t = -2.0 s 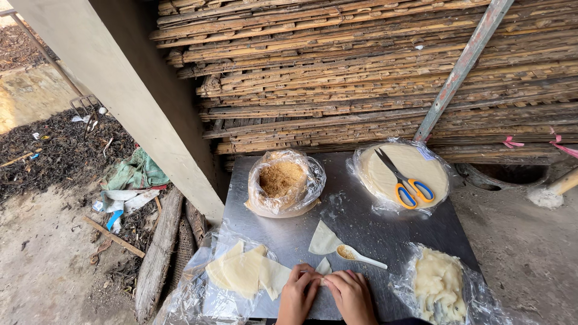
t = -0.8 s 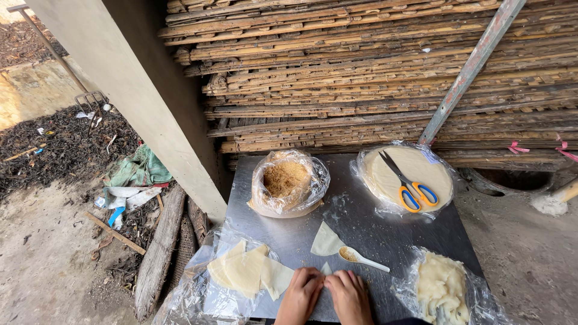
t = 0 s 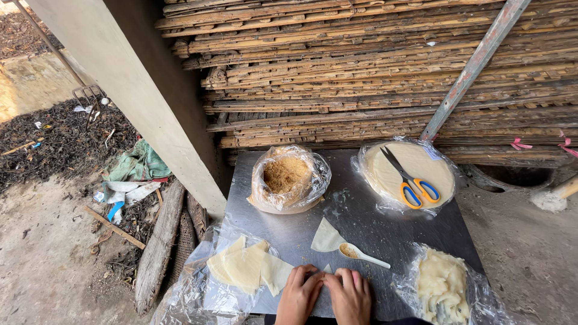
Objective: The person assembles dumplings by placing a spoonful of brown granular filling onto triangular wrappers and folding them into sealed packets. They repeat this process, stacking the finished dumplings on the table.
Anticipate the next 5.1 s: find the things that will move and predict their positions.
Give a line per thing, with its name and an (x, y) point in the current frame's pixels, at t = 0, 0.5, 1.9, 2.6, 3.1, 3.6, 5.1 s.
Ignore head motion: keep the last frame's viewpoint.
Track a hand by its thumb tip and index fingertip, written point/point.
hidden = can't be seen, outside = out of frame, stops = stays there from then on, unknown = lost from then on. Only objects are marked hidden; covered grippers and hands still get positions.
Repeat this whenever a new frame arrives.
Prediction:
white plastic soup spoon: (361, 255) (361, 255) (361, 255) (357, 261) (377, 265) (365, 256) (317, 221)
triangular dumpling wrapper: (326, 237) (326, 237) (326, 237) (326, 237) (328, 235) (325, 289) (320, 292)
left hand: (321, 284)/(322, 274) (321, 286)/(323, 270) outside (302, 290)/(304, 277) (318, 244)/(319, 237) (318, 317)/(316, 299) (311, 309)/(309, 304)
right hand: (327, 283)/(328, 274) (329, 285)/(329, 272) (360, 276)/(359, 269) (358, 264)/(361, 260) (378, 267)/(381, 262) (369, 258)/(367, 252) (325, 221)/(322, 218)

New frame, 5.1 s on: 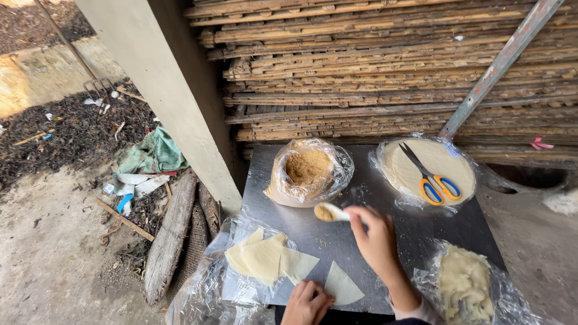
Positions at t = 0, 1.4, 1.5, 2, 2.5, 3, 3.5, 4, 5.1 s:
white plastic soup spoon: (340, 215) (384, 271) stops
left hand: (332, 304)/(330, 299) (325, 303)/(323, 294) (324, 302)/(323, 294) (329, 296)/(326, 292) (330, 300)/(330, 289) (334, 299)/(338, 287) (330, 305)/(336, 296) (334, 308)/(337, 297) (335, 307)/(337, 301)
right hand: (353, 215)/(349, 212) (394, 275)/(395, 265) (390, 278)/(394, 263) (359, 304)/(361, 297) (354, 305)/(354, 292) (350, 299)/(347, 282) (346, 300)/(343, 285) (345, 299)/(345, 288) (348, 304)/(345, 295)

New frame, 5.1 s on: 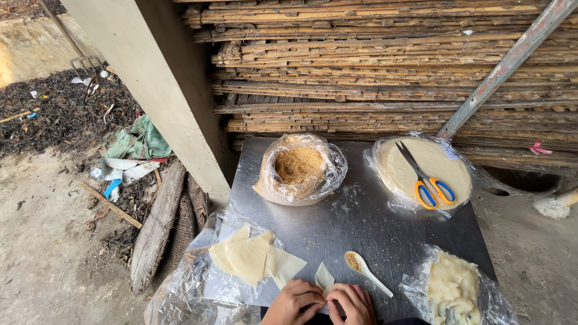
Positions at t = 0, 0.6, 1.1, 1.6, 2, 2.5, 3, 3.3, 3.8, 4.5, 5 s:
left hand: (317, 308)/(320, 302) (315, 296)/(316, 291) (317, 298)/(317, 290) (319, 296)/(317, 291) (319, 295)/(316, 287) (318, 296)/(313, 285) (316, 299)/(315, 287) (319, 299)/(318, 291) (320, 282)/(317, 278) (321, 287)/(317, 281) (317, 277)/(310, 279)
right hand: (331, 304)/(329, 295) (328, 302)/(325, 289) (325, 289)/(327, 284) (327, 297)/(326, 286) (326, 298)/(328, 283) (328, 300)/(327, 279) (332, 304)/(332, 287) (329, 299)/(328, 287) (328, 283)/(329, 278) (327, 280)/(332, 277) (325, 284)/(325, 279)

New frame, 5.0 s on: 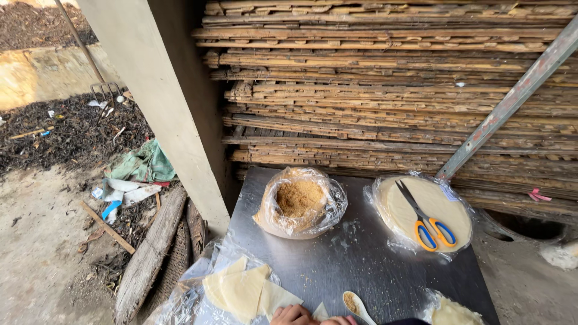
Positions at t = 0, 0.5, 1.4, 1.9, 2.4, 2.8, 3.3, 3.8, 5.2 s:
triangular dumpling wrapper: (321, 315) (319, 322) outside outside outside outside outside outside hidden
left hand: (312, 318)/(305, 319) (310, 319)/outside outside outside outside outside outside outside outside

